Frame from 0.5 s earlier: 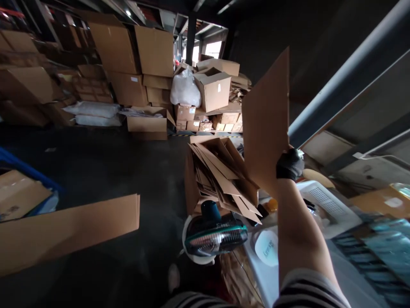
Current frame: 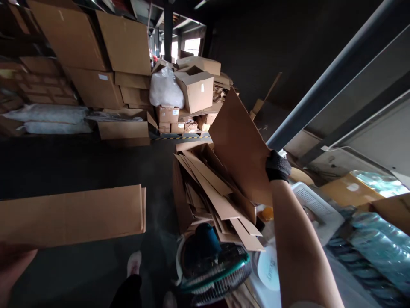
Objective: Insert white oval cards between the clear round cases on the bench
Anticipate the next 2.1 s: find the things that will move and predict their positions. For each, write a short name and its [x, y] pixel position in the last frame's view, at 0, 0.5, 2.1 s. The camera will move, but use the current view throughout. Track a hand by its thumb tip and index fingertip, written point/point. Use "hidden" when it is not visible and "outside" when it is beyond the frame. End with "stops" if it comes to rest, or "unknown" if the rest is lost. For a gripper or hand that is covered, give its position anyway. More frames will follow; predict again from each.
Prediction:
wide cardboard sheet: [240, 150] [227, 141] [224, 153]
long folded cardboard strip: hidden [106, 150] [209, 163]
right hand: [270, 156]/[270, 153] [249, 141]/[250, 140] [237, 162]/[237, 165]

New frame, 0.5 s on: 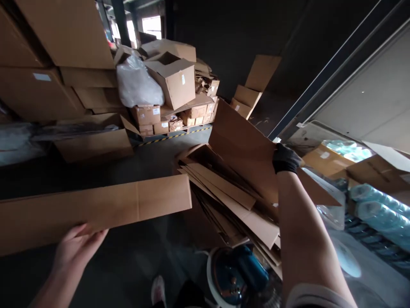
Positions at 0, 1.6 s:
wide cardboard sheet: [245, 150] [229, 154]
long folded cardboard strip: [93, 211] [223, 175]
left hand: [90, 221]/[96, 208] [205, 158]/[207, 159]
right hand: [276, 150]/[274, 146] [249, 164]/[249, 167]

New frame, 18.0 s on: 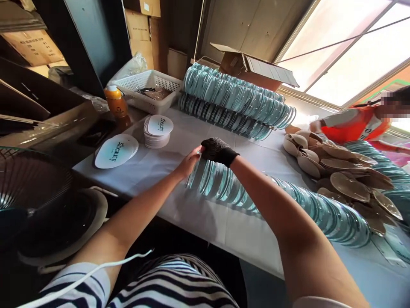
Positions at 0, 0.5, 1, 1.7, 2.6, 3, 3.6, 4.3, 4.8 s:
row of clear round cases: [277, 198] [277, 203] [273, 199] [281, 208] [278, 203] [276, 202] [272, 199] [263, 197] [267, 195]
left hand: [201, 153]/[203, 143] [200, 154]/[203, 144] [213, 165]/[216, 160] [224, 174]/[227, 162] [232, 186]/[235, 170] [237, 187]/[240, 169] [248, 193]/[250, 174] [266, 201]/[267, 179] [265, 200]/[265, 179]
right hand: [204, 154]/[203, 153] [200, 196]/[197, 198] [220, 159]/[214, 156] [232, 184]/[229, 180] [238, 176]/[235, 175] [240, 201]/[236, 199] [256, 181]/[251, 180] [267, 177]/[259, 172] [262, 219]/[259, 219]

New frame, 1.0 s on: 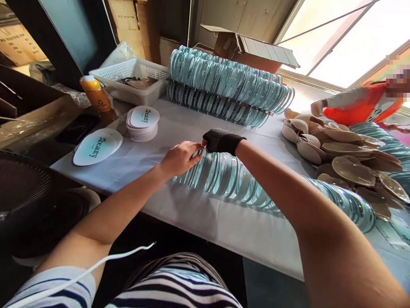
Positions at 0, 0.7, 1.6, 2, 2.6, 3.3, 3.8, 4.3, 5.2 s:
row of clear round cases: [266, 188] [273, 197] [271, 193] [268, 192] [265, 188] [257, 187] [260, 185] [229, 179] [219, 177]
left hand: [200, 155]/[204, 150] [211, 165]/[215, 152] [221, 177]/[224, 159] [226, 178]/[230, 158] [238, 184]/[241, 164] [259, 191]/[261, 167] [258, 190]/[258, 168] [231, 186]/[234, 161] [249, 191]/[252, 168]
right hand: [209, 149]/[204, 147] [221, 175]/[219, 170] [228, 166]/[226, 165] [231, 193]/[228, 190] [248, 171]/[243, 170] [261, 166]/[253, 161] [255, 210]/[252, 211] [360, 218]/[337, 207] [259, 167]/[253, 165]

